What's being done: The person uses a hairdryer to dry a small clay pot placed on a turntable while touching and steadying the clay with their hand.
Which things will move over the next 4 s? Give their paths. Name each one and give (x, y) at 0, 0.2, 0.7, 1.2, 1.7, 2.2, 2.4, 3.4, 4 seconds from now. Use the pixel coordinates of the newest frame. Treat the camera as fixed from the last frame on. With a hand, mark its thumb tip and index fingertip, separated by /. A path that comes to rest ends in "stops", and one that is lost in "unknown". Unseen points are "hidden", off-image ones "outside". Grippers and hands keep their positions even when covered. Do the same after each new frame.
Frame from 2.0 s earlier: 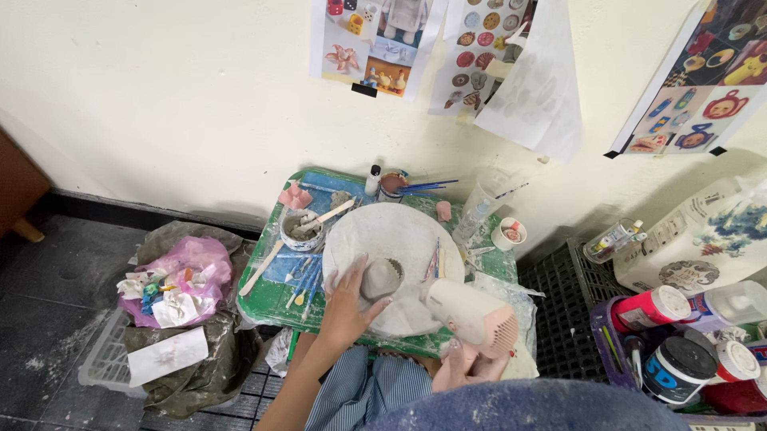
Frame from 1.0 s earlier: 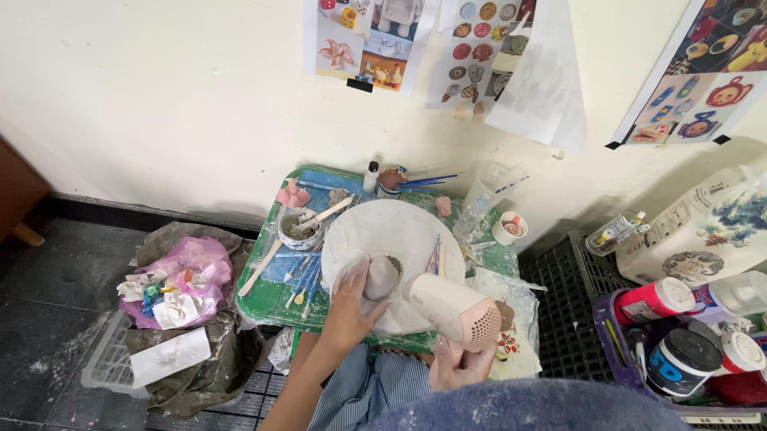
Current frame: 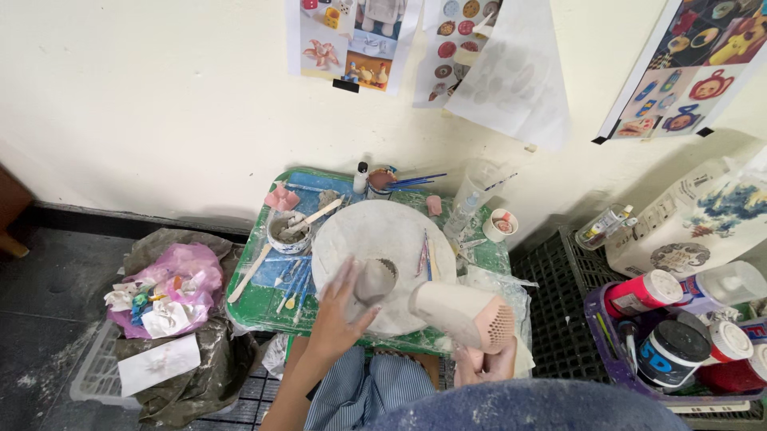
white and pink hairdryer: (465, 317) (461, 315) (460, 301) (477, 310) (489, 313) (490, 314) (492, 317) stops
small gray clay pot: (375, 280) (375, 280) (380, 284) (376, 282) (372, 277) (373, 278) (356, 264) (354, 248) (356, 252)
left hand: (375, 309)/(354, 261) (377, 309)/(356, 261) (373, 314)/(354, 272) (380, 317)/(347, 268) (387, 299)/(363, 252) (387, 301)/(363, 250) (366, 294)/(345, 237) (354, 270)/(349, 222) (371, 273)/(342, 220)
right hand: (462, 343)/(490, 324) (458, 342)/(481, 328) (449, 333)/(489, 312) (464, 334)/(495, 322) (476, 339)/(505, 326) (477, 340)/(506, 329) (480, 342)/(513, 329) stops

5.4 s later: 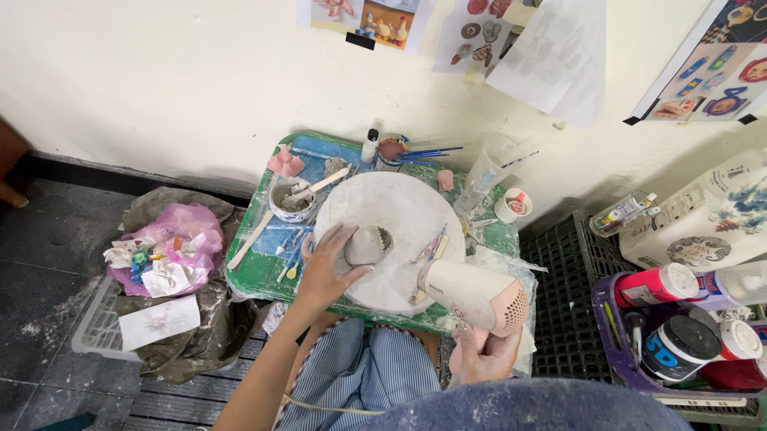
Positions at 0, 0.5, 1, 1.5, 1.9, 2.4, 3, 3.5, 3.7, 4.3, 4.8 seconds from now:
white and pink hairdryer: (476, 298) (497, 307) (498, 331) (517, 315) (521, 317) (519, 318) (507, 292) (517, 320) (506, 321) (486, 271) (437, 261)
small gray clay pot: (367, 245) (388, 259) (416, 260) (437, 250) (442, 235) (440, 218) (436, 211) (433, 253) (415, 263) (374, 251) (365, 223)
left hand: (372, 273)/(353, 228) (357, 297)/(347, 268) (359, 309)/(364, 294) (416, 353)/(423, 336) (463, 389)/(465, 339) (462, 378)/(462, 343) (417, 322)/(411, 284) (393, 314)/(388, 281) (397, 320)/(392, 281) (362, 300)/(347, 259) (364, 302)/(354, 268)
right hand: (463, 325)/(503, 302) (481, 330)/(521, 312) (471, 345)/(513, 339) (492, 331)/(498, 320) (508, 341)/(489, 323) (503, 338)/(491, 321) (487, 311)/(540, 303) (498, 345)/(533, 324) (489, 344)/(545, 318) (470, 297)/(509, 277) (425, 287)/(461, 267)

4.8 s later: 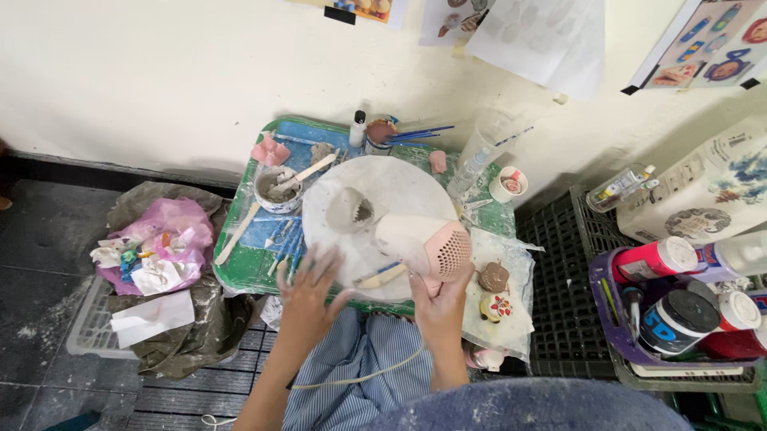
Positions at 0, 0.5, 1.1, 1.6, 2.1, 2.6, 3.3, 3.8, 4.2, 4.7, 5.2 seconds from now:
white and pink hairdryer: (425, 247) (432, 253) (463, 232) (449, 225) (464, 239) (462, 245) (463, 248) (478, 253) (477, 256) (490, 259) (499, 260)
small gray clay pot: (350, 211) (355, 186) (379, 176) (370, 180) (350, 198) (356, 194) (360, 189) (382, 176) (391, 175) (391, 177) (406, 182)
left hand: (353, 292)/(341, 258) (398, 331)/(393, 296) (350, 295)/(340, 274) (364, 304)/(360, 289) (353, 291)/(354, 277) (346, 228)/(334, 193) (369, 224)/(349, 169) (393, 258)/(370, 216) (389, 263)/(382, 239) (409, 267)/(384, 229) (390, 262)/(376, 229)
right hand: (415, 274)/(450, 251) (421, 280)/(467, 253) (442, 256)/(478, 245) (429, 249)/(461, 239) (448, 265)/(477, 245) (446, 271)/(470, 254) (449, 272)/(463, 257) (460, 276)/(503, 257) (461, 280)/(493, 265) (468, 280)/(521, 266) (476, 280)/(514, 268)

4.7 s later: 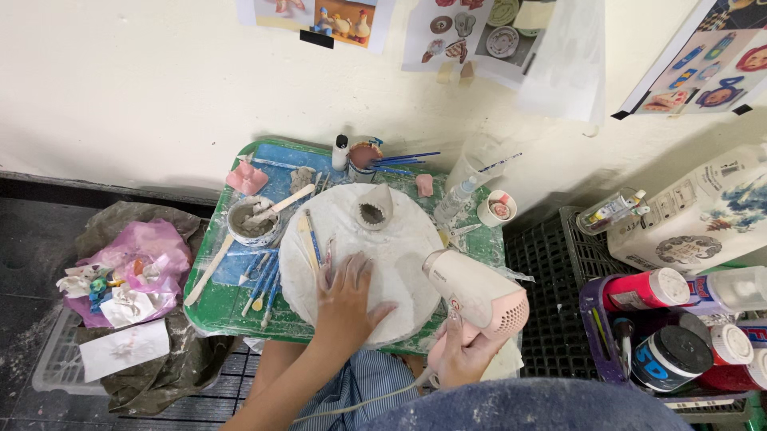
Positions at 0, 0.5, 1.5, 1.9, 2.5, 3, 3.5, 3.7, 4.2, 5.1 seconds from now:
small gray clay pot: (374, 207) (390, 211) stops
left hand: (394, 303)/(367, 262) (374, 298)/(359, 261) (405, 245)/(394, 224) (406, 245)/(395, 224) (403, 242)/(393, 218) (401, 236)/(390, 215) (399, 237)/(387, 215) (399, 242)/(388, 216) (396, 250)/(386, 226) (377, 233)/(380, 221)
right hand: (456, 318)/(511, 303) (464, 318)/(503, 305) (462, 311)/(501, 296) stops

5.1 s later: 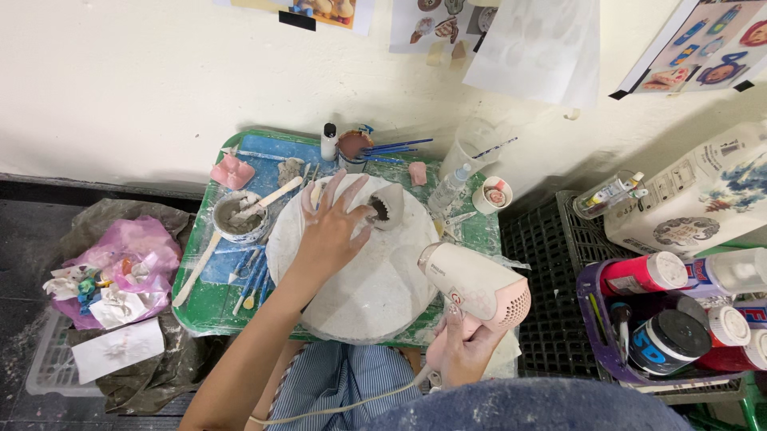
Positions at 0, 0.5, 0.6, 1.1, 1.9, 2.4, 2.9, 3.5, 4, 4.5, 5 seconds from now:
white and pink hairdryer: (476, 287) (466, 284) (457, 283) (440, 286) (438, 284) (419, 285) (415, 288) (414, 265) (433, 281) (434, 286) (438, 288)
small gray clay pot: (385, 207) (381, 204) (371, 202) (335, 212) (319, 233) (317, 255) (321, 264) (317, 265) (324, 260) stops
left hand: (369, 229)/(371, 216) (374, 316)/(368, 294) (384, 337)/(382, 310) (300, 309)/(293, 284) (308, 315)/(298, 293) (306, 313)/(289, 278) (328, 326)/(298, 290) (334, 302)/(301, 237) (337, 287)/(310, 233) (310, 268)/(313, 237) (303, 275)/(309, 236)
right hand: (455, 308)/(492, 292) (445, 309)/(483, 292) (436, 312)/(480, 292) (423, 315)/(447, 298) (418, 310)/(445, 288) (402, 317)/(460, 286) (399, 320)/(440, 289) (405, 295)/(436, 268) (420, 317)/(444, 295) (418, 315)/(446, 295) (423, 316)/(453, 295)

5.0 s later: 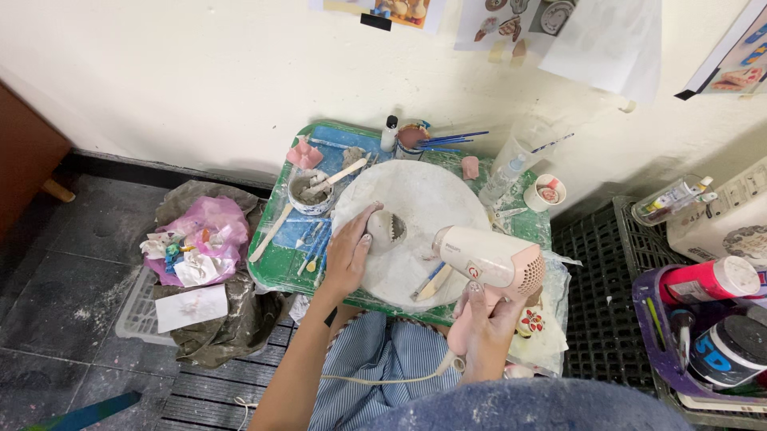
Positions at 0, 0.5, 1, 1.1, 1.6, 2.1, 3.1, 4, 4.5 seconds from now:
white and pink hairdryer: (490, 262) (470, 263) (464, 259) (467, 260) (540, 299) (545, 295) (479, 264) (479, 256) (520, 271)
small gray clay pot: (386, 229) (386, 233) (385, 234) (390, 238) (440, 255) (451, 246) (379, 220) (419, 184) (452, 206)
left hand: (367, 238)/(375, 204) (396, 257)/(372, 208) (399, 258)/(371, 207) (406, 264)/(369, 213) (413, 300)/(399, 251) (424, 310)/(408, 263) (369, 278)/(348, 244) (418, 318)/(416, 296) (406, 291)/(400, 266)
right hand: (474, 287)/(504, 270) (458, 291)/(490, 269) (450, 287)/(500, 261) (453, 289)/(502, 264) (511, 326)/(578, 308) (520, 319)/(571, 310) (463, 291)/(484, 276) (455, 289)/(500, 266) (487, 292)/(527, 287)

